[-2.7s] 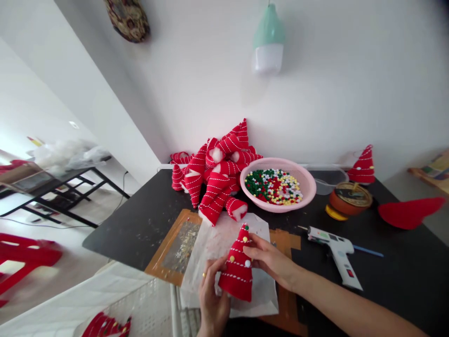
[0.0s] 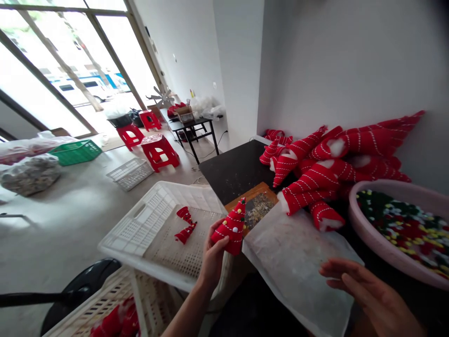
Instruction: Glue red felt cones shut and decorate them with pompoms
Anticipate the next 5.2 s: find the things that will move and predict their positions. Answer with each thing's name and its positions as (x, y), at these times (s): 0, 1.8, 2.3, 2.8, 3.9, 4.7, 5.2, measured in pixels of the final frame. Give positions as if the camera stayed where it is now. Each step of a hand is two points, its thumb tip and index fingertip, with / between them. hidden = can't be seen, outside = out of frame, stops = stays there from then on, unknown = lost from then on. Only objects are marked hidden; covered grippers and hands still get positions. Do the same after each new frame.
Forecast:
red felt cone with pompoms: (232, 229) (215, 232) (211, 232) hidden hidden hidden (233, 273)
red felt cone with white stitching: (305, 191) (305, 191) (305, 191) (305, 191) (329, 256) (329, 251) (337, 266)
left hand: (228, 237)/(223, 220) (214, 235)/(209, 225) (209, 235)/(205, 227) (226, 208)/(211, 195) (321, 246)/(315, 241) (332, 258)/(317, 231) (325, 253)/(324, 256)

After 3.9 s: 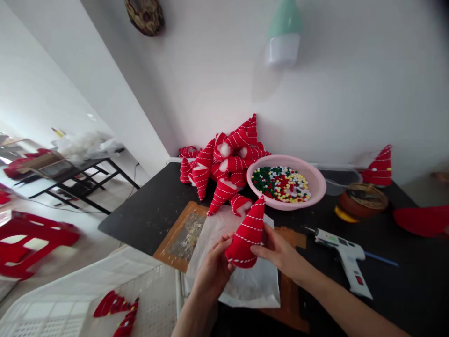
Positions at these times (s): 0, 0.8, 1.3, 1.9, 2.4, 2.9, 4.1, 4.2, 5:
red felt cone with white stitching: (248, 238) (246, 234) (254, 242) (255, 248) (252, 248) (254, 249) (248, 247) stops
white hot glue gun: (345, 250) (345, 250) (345, 250) (345, 250) (345, 250) (345, 251) (290, 262) (287, 260) (284, 257)
left hand: (234, 238)/(234, 235) (240, 243)/(231, 226) (238, 242)/(245, 241) (249, 278)/(253, 265) (245, 270)/(258, 266) (245, 267)/(259, 263) (241, 260)/(237, 247) stops
right hand: (251, 248)/(247, 223) (270, 242)/(264, 220) (267, 264)/(265, 253) (259, 258)/(261, 260) (339, 259)/(343, 258) (347, 264)/(363, 260) (284, 287)/(281, 284) (283, 286)/(280, 283) (279, 280)/(274, 269)

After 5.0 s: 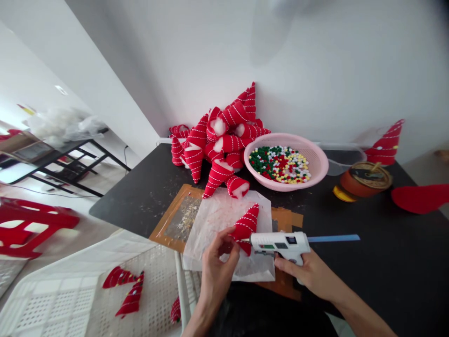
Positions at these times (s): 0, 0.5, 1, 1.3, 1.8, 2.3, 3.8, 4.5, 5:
white hot glue gun: (286, 245) (287, 245) (294, 232) (273, 226) (271, 220) (289, 238) (296, 246) (302, 224) (297, 226)
left hand: (238, 243)/(235, 229) (238, 243)/(234, 229) (238, 242)/(230, 227) (237, 243)/(227, 227) (237, 242)/(232, 230) (238, 243)/(237, 236) (239, 243)/(237, 236) (229, 245)/(246, 222) (230, 246)/(246, 232)
right hand: (275, 260)/(271, 249) (276, 258)/(269, 246) (281, 245)/(279, 256) (263, 238)/(261, 248) (263, 230)/(261, 238) (278, 249)/(276, 251) (285, 256)/(277, 240) (284, 232)/(285, 247) (283, 236)/(283, 244)

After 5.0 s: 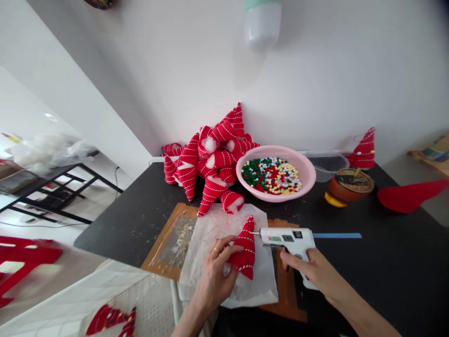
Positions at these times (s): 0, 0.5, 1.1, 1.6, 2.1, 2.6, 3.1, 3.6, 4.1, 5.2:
white hot glue gun: (292, 241) (285, 245) (286, 248) (288, 249) (286, 241) (282, 241) (283, 242) (291, 228) (279, 230) (276, 232)
left hand: (228, 267)/(244, 250) (229, 271)/(245, 253) (229, 271)/(245, 251) (227, 273)/(247, 253) (228, 273)/(245, 252) (227, 272)/(245, 252) (229, 273)/(246, 251) (235, 237)/(242, 227) (244, 250)/(249, 230) (238, 236)/(244, 222)
right hand: (281, 251)/(283, 260) (276, 255)/(271, 241) (277, 258)/(271, 243) (278, 259)/(274, 247) (276, 252)/(277, 256) (273, 250)/(268, 239) (274, 251)/(269, 240) (276, 233)/(272, 230) (267, 233)/(262, 227) (264, 241)/(263, 243)

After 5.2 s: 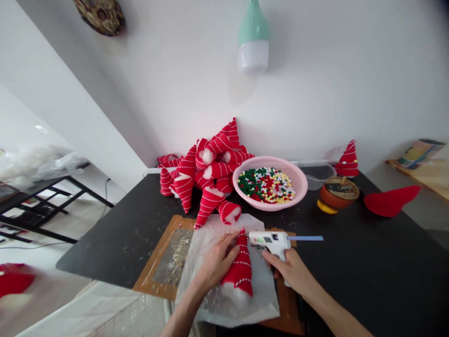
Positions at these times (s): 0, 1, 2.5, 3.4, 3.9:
white hot glue gun: (274, 242) (274, 242) (302, 237) (318, 246) (319, 247)
left hand: (237, 247)/(243, 232) (237, 248)/(245, 238) (212, 252)/(218, 243) (233, 283)/(237, 261) (220, 267)/(226, 251)
right hand: (262, 251)/(262, 253) (262, 252)/(261, 248) (287, 243)/(290, 257) (303, 255)/(301, 267) (306, 260)/(302, 266)

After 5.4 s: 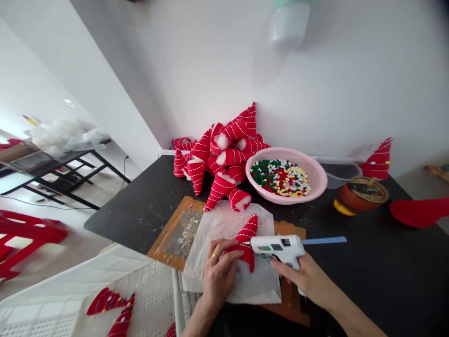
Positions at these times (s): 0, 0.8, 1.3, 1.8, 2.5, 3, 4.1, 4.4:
white hot glue gun: (283, 248) (284, 250) (285, 251) (289, 252) (282, 247) (284, 249) (284, 239) (284, 241)
left hand: (231, 255)/(243, 255) (231, 256)/(243, 255) (231, 256)/(244, 256) (230, 257)/(243, 254) (229, 258)/(242, 254) (230, 259)/(243, 254) (230, 264)/(244, 257) (231, 265)/(244, 259)
right hand: (272, 260)/(269, 253) (273, 262)/(268, 248) (275, 263)/(269, 251) (279, 264)/(277, 262) (272, 258)/(268, 248) (275, 262)/(267, 249) (274, 250)/(273, 250) (274, 250)/(270, 240)

